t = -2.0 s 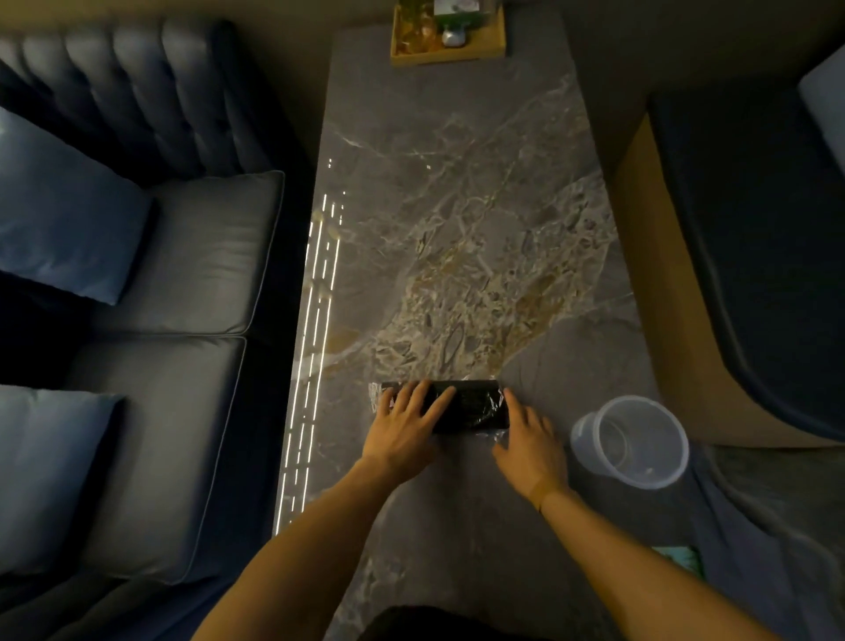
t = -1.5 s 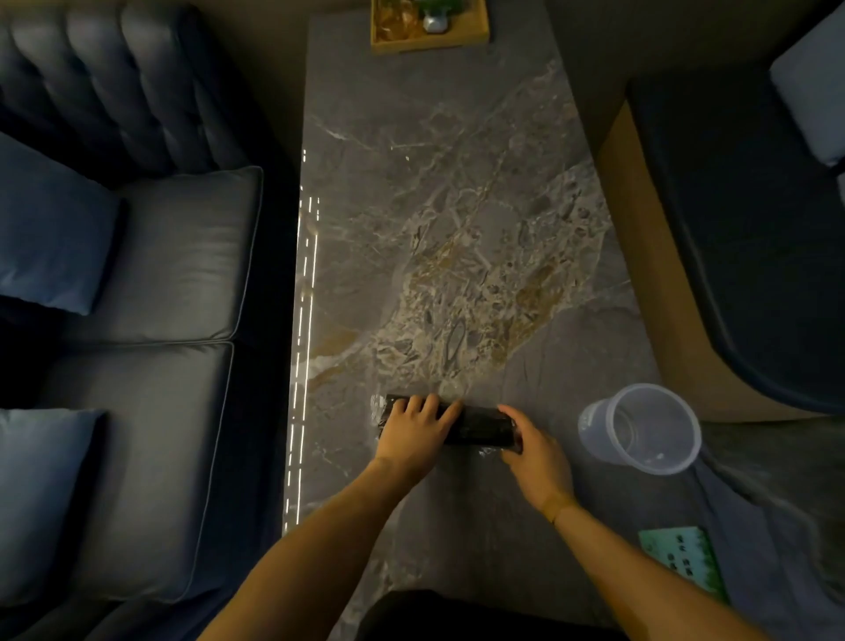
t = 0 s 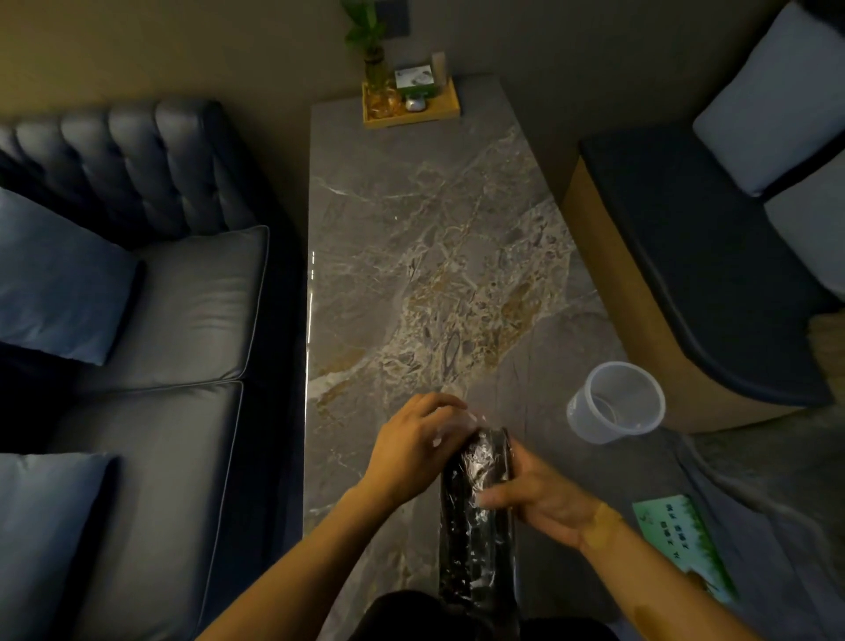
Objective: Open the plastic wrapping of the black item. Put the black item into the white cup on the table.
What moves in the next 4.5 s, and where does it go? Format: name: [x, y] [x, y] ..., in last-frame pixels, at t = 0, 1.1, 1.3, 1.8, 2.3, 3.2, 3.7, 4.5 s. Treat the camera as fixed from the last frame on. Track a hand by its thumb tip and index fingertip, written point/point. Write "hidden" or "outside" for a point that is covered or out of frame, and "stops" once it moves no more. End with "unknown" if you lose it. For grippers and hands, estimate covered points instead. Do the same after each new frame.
bundle of black straws: [475, 529] [488, 514] [482, 506] [468, 511] [462, 514] [435, 500] [425, 508] [435, 503]
clear plastic wrapping: [477, 522] [485, 494] [479, 486] [472, 499] [470, 506] [458, 485] [448, 499] [435, 489]
left hand: [472, 427]/[472, 417] [449, 413]/[457, 420] [449, 426]/[450, 432] [446, 439]/[447, 433] [459, 455]/[458, 446] [422, 429]/[417, 434] [415, 431]/[413, 436] [434, 591]/[425, 534]
right hand: [472, 497]/[460, 432] [459, 488]/[451, 445] [458, 491]/[457, 453] [450, 463]/[465, 430] [456, 440]/[460, 429] [498, 431]/[497, 391] [493, 440]/[501, 435] [464, 417]/[481, 424]

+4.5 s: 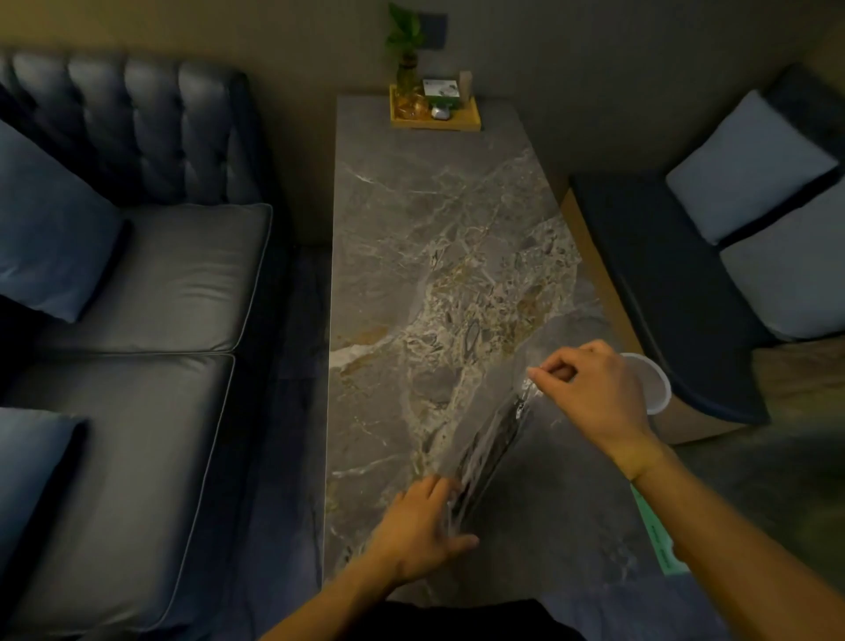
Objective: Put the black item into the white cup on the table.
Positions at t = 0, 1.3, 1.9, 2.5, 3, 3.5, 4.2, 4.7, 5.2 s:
bundle of black straws: [483, 456] [525, 360] [557, 353] [577, 342] [588, 343] [613, 362] [644, 375] [645, 383] [640, 387]
clear plastic wrapping: [486, 443] [628, 360] [657, 350] [687, 340] [690, 331] [715, 326] [765, 310] [773, 331] [795, 315]
left hand: [477, 538]/[461, 491] [528, 329]/[523, 322] [590, 296]/[589, 286] [651, 276]/[658, 266] [697, 260]/[700, 251] [757, 253]/[780, 242] outside outside outside
right hand: [529, 373]/[544, 380] [700, 347]/[687, 346] [707, 353]/[699, 352] [714, 363]/[720, 366] [694, 377]/[696, 378] [697, 379]/[698, 379] [705, 376]/[707, 377] [708, 388]/[712, 389] [715, 378]/[721, 381]

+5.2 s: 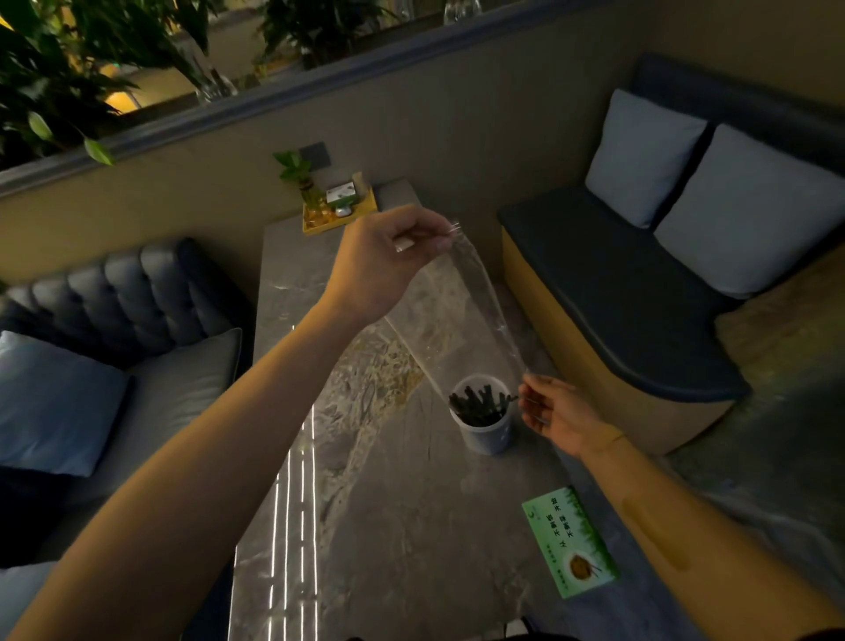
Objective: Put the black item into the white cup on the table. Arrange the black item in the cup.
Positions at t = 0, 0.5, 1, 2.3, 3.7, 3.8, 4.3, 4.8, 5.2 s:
bundle of black straws: [479, 406] [479, 406] [479, 406] [479, 406] [475, 389] [475, 394] [475, 397] [469, 401] [460, 402]
clear plastic wrapping: [457, 321] [348, 310] [292, 525] [337, 546] stops
left hand: [446, 241]/[448, 233] [243, 261]/[238, 250] [206, 545]/[205, 540] [366, 492]/[363, 468] [481, 373]/[477, 368] [478, 379]/[473, 369] [477, 389]/[462, 352] [476, 385]/[457, 360] [460, 395]/[429, 363]
right hand: [522, 380]/[525, 382] [470, 330]/[471, 335] [365, 435]/[375, 452] [502, 481]/[514, 464] [469, 397]/[465, 374] [467, 406]/[464, 379] [459, 401]/[456, 375] [458, 416]/[450, 377] [453, 434]/[463, 367]

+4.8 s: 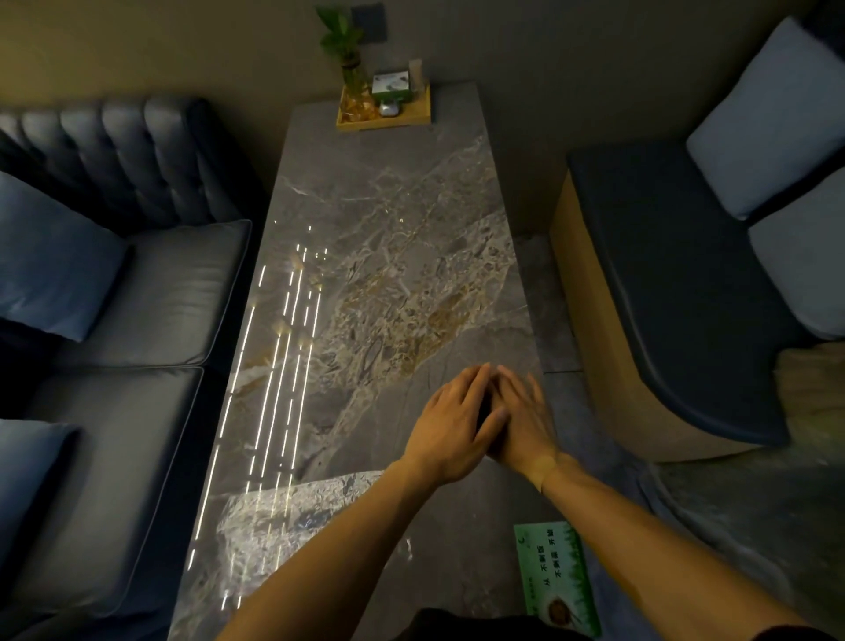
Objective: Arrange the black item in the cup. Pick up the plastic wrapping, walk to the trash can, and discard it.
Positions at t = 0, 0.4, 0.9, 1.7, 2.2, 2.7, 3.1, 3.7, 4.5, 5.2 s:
clear plastic wrapping: [301, 529] [301, 529] [301, 529] [301, 529] [299, 549] [329, 560] outside outside outside outside
left hand: [506, 408]/[490, 363] [484, 416]/[455, 361] [406, 492]/[391, 446] [259, 527]/[257, 474] [278, 522]/[283, 505] [302, 531]/[295, 540] [381, 595]/[372, 609] outside outside outside
right hand: [471, 423]/[473, 372] [462, 449]/[493, 367] [518, 487]/[552, 438] [378, 566]/[429, 540] [384, 569]/[390, 563] [377, 592]/[383, 586] outside outside outside outside

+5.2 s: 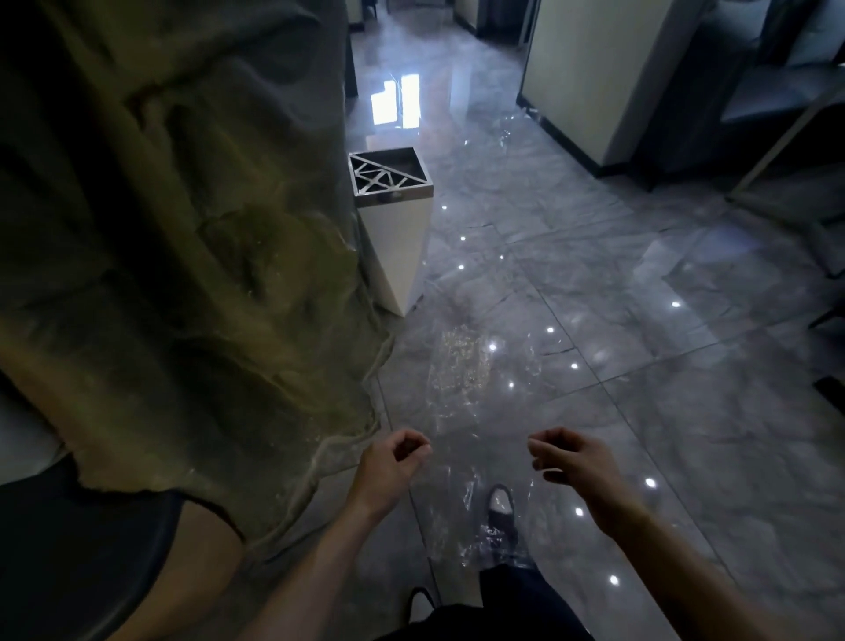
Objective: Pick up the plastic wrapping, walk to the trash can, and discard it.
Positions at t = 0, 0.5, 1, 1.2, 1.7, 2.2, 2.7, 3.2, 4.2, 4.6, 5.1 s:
clear plastic wrapping: [479, 449] [526, 320] [556, 250] [548, 231] [524, 177] [519, 147] [536, 109] [512, 97] [414, 98] [404, 112] [416, 122]
left hand: [428, 450]/[431, 449] [482, 321]/[488, 320] [513, 257]/[518, 254] [508, 238]/[515, 235] [488, 177]/[492, 180] [488, 144]/[492, 150] [506, 107]/[509, 115] [487, 101]/[492, 105] [403, 109]/[406, 107] [412, 122]/[408, 124] [427, 136]/[428, 137]
right hand: [534, 446]/[530, 444] [576, 312]/[572, 314] [595, 247]/[591, 248] [586, 226]/[581, 229] [555, 169]/[553, 171] [546, 140]/[544, 142] [560, 100]/[558, 102] [533, 86]/[530, 88] [414, 83]/[412, 85] [401, 100]/[398, 103] [410, 103]/[404, 107]

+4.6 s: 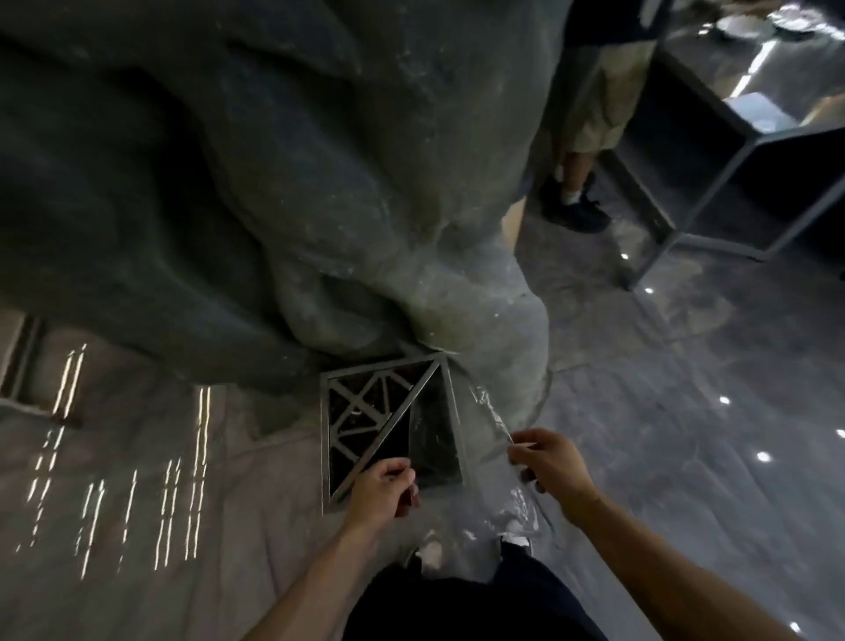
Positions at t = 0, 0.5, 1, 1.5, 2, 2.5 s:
clear plastic wrapping: [469, 456] [434, 486] [420, 480] [409, 476] [404, 462] hidden
left hand: [411, 474]/[412, 464] [387, 511]/[392, 514] [365, 492]/[373, 487] [377, 492]/[377, 475] [376, 488]/[374, 483] [387, 496]/[388, 494]
right hand: [512, 451]/[511, 442] [495, 472]/[473, 456] [461, 461]/[448, 458] [440, 457]/[433, 455] [435, 454]/[419, 441] [449, 475]/[440, 463]

